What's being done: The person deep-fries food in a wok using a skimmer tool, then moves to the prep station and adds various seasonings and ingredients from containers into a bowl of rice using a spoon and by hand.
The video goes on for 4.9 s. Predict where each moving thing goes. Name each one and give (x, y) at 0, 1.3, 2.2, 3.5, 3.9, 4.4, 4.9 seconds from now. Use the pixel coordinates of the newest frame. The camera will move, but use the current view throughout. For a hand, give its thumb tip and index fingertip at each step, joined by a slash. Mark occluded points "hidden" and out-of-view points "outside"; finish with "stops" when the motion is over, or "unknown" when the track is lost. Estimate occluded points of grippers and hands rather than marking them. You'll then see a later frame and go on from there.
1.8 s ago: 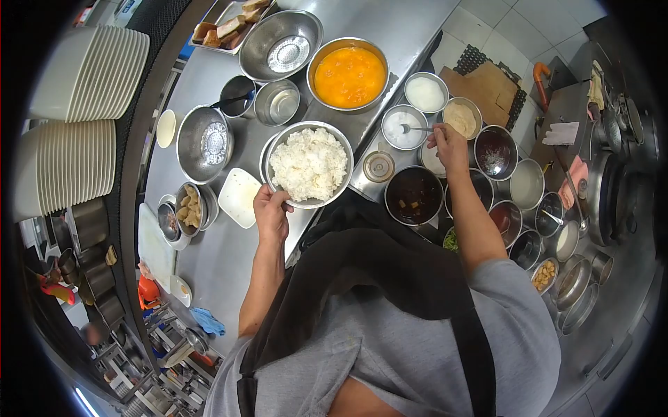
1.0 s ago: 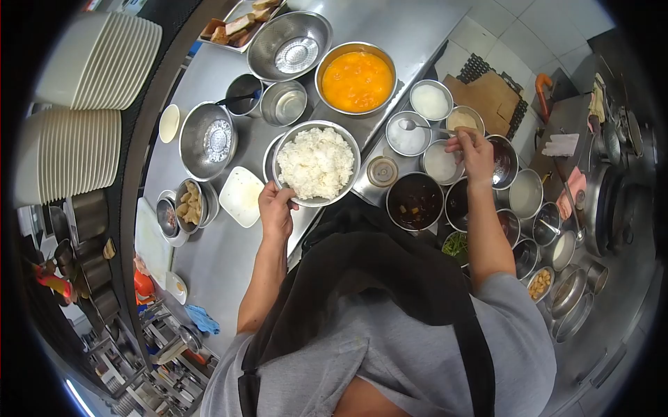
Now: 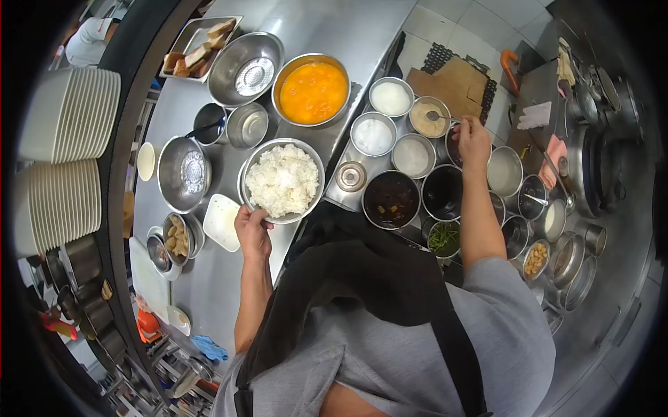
long metal spoon: (447, 119) (438, 119) (437, 121) (439, 118) (435, 118) (444, 122) (400, 112)
right hand: (465, 121)/(462, 119) (458, 125)/(454, 122) (471, 128)/(466, 125) (457, 121)/(454, 119) (452, 120)/(448, 118) (466, 127)/(462, 124) (447, 120)/(439, 115)

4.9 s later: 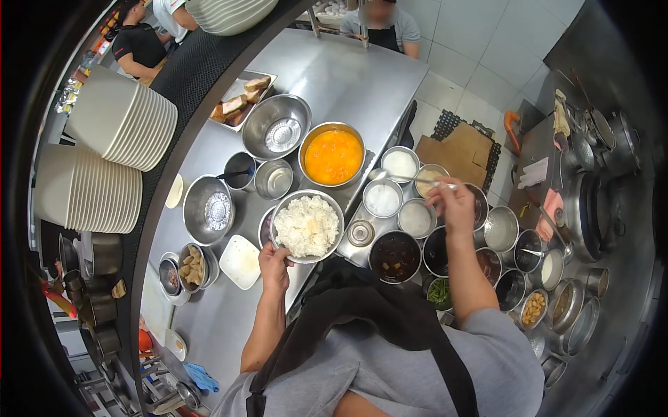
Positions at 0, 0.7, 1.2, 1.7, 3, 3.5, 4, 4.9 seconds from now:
metal bowl of white rice: (307, 226) (302, 230) (297, 232) (293, 238) (285, 244) (240, 262) (215, 282) (236, 258)
long metal spoon: (405, 178) (440, 188) (442, 231) (419, 218) (394, 206) (391, 216) (377, 216) (390, 217)
left hand: (287, 249)/(283, 248) (285, 258)/(279, 257) (280, 258)/(277, 255) (278, 264)/(275, 262) (272, 271)/(268, 271) (236, 292)/(231, 291) (218, 310)/(213, 309) (231, 287)/(226, 283)
right hand: (442, 184)/(436, 180) (453, 198)/(452, 191) (457, 239)/(455, 232) (423, 211)/(421, 203) (398, 214)/(398, 207) (400, 226)/(399, 221) (386, 221)/(384, 217) (397, 228)/(395, 228)

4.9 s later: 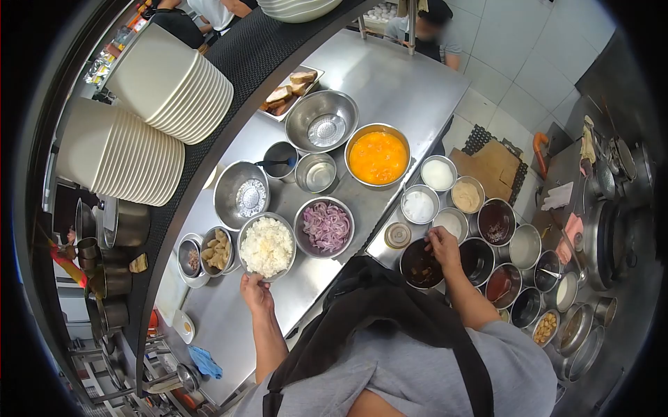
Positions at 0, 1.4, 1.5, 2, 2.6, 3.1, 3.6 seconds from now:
metal bowl of white rice: (266, 247) (225, 302) (224, 307) (221, 317) (198, 316) stops
left hand: (259, 275)/(254, 271) (232, 323)/(228, 326) (232, 328)/(229, 331) (231, 330)/(231, 330) (261, 298)/(255, 295) (262, 290)/(251, 289) (259, 290)/(252, 290)
right hand: (431, 234)/(430, 234) (434, 222)/(435, 224) (435, 221)/(436, 223) (437, 220)/(438, 222) (443, 231)/(444, 233) (445, 238)/(445, 241) (461, 269)/(458, 272)

